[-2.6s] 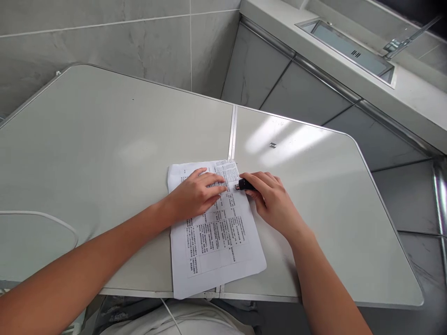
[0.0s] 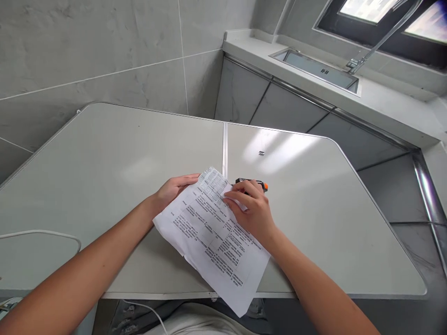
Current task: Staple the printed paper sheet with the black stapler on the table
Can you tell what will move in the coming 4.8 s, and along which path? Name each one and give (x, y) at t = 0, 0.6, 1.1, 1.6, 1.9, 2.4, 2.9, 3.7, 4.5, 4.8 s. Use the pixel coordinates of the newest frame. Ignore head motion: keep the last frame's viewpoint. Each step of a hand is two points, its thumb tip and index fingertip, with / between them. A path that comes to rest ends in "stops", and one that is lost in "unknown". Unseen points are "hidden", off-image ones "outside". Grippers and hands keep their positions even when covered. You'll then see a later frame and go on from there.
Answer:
printed paper sheet: (215, 238) (215, 237) (219, 239) (222, 242) (226, 246) (227, 251) (195, 233) (204, 221) (220, 218) (254, 217)
black stapler with orange button: (251, 184) (251, 184) (251, 184) (251, 184) (251, 184) (251, 184) (251, 184) (254, 174) (223, 196) (256, 198)
left hand: (201, 180)/(217, 181) (202, 181)/(213, 181) (203, 183)/(216, 179) (206, 182)/(210, 186) (210, 184)/(206, 186) (217, 207)/(218, 197) (204, 193)/(213, 193) (214, 197)/(216, 178) (154, 154)/(138, 147) (134, 150)/(113, 144)
right hand: (229, 196)/(224, 199) (230, 197)/(225, 202) (231, 198)/(227, 201) (230, 197)/(227, 203) (231, 195)/(227, 200) (189, 172)/(184, 175) (174, 154)/(165, 153) (253, 178)/(251, 170) (225, 201)/(220, 190) (260, 202)/(257, 190)

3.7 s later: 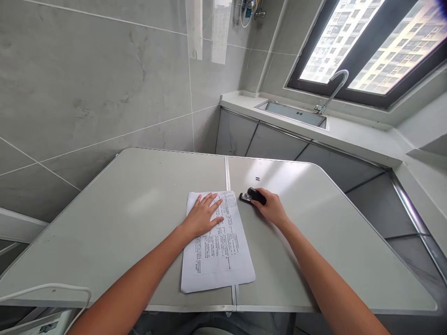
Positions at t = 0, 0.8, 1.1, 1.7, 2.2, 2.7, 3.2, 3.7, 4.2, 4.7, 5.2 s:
printed paper sheet: (215, 240) (229, 238) (259, 236) (271, 235) (271, 235) (266, 247) (252, 256) (250, 255) (196, 249) stops
black stapler with orange button: (254, 196) (230, 216) (259, 218) (274, 220) (274, 220) (267, 226) (253, 233) (245, 228) (198, 221) (200, 226) (200, 226)
small strip of staples: (258, 179) (258, 179) (258, 179) (258, 179) (258, 179) (258, 179) (258, 179) (258, 179) (258, 179) (244, 179) (229, 179)
left hand: (223, 218)/(223, 201) (173, 184)/(160, 178) (158, 181)/(142, 178) (177, 182)/(173, 192) (184, 190)/(178, 200) (184, 190)/(179, 200) (184, 189)/(177, 199) (183, 188)/(179, 199) (171, 178)/(161, 190) (168, 178)/(156, 190) (173, 180)/(161, 192)
right hand: (253, 199)/(251, 193) (232, 220)/(227, 211) (262, 220)/(258, 210) (303, 190)/(301, 199) (293, 193)/(295, 200) (272, 226)/(254, 217) (250, 229)/(236, 219) (242, 233)/(233, 223) (195, 228)/(191, 225) (247, 182)/(242, 177) (232, 181)/(226, 179)

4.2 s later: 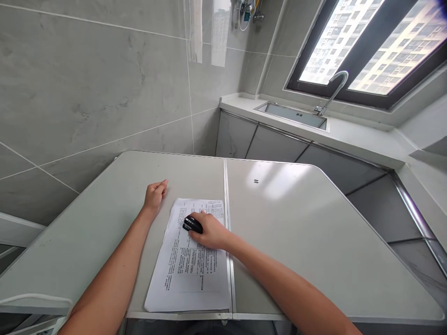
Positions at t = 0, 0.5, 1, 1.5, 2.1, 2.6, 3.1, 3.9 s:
small strip of staples: (256, 181) (242, 182) (228, 182) (189, 185) stops
left hand: (169, 181)/(159, 194) (166, 181)/(154, 194) (171, 184)/(159, 195) (173, 184)/(161, 196) (185, 191)/(175, 201) (193, 198)/(193, 202) (190, 195)/(190, 200) (196, 197)/(197, 200)
right hand: (192, 233)/(188, 229) (245, 185)/(241, 180) (230, 184)/(225, 182) (194, 186)/(193, 185) (197, 239)/(196, 229) (217, 215)/(218, 212) (217, 225)/(216, 221) (223, 232)/(216, 223)

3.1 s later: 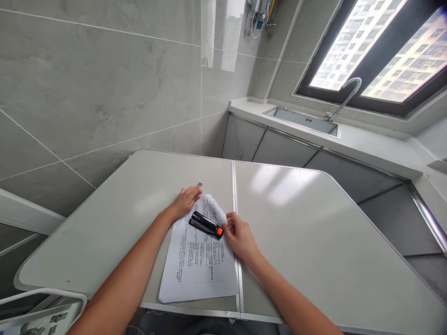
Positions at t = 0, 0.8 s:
right hand: (226, 225)/(224, 221) (231, 232)/(224, 223)

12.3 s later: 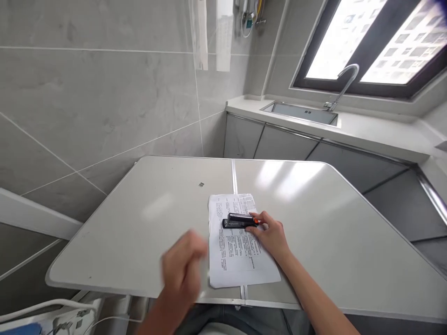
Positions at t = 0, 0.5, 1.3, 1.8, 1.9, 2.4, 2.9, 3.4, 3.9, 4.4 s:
left hand: (204, 228)/(211, 234) (214, 200)/(219, 200) (208, 191)/(219, 190) (204, 189)/(204, 197) (206, 189)/(206, 196) (223, 196)/(220, 191) (238, 219)/(237, 216) (240, 220)/(244, 208) (203, 188)/(206, 181) (201, 191)/(207, 188)
right hand: (249, 226)/(256, 223) (247, 227)/(252, 217) (251, 214)/(241, 212) (246, 222)/(245, 214) (244, 229)/(242, 220) (239, 228)/(238, 212) (241, 221)/(235, 219) (251, 214)/(241, 209) (275, 197)/(270, 200) (269, 197)/(261, 194)

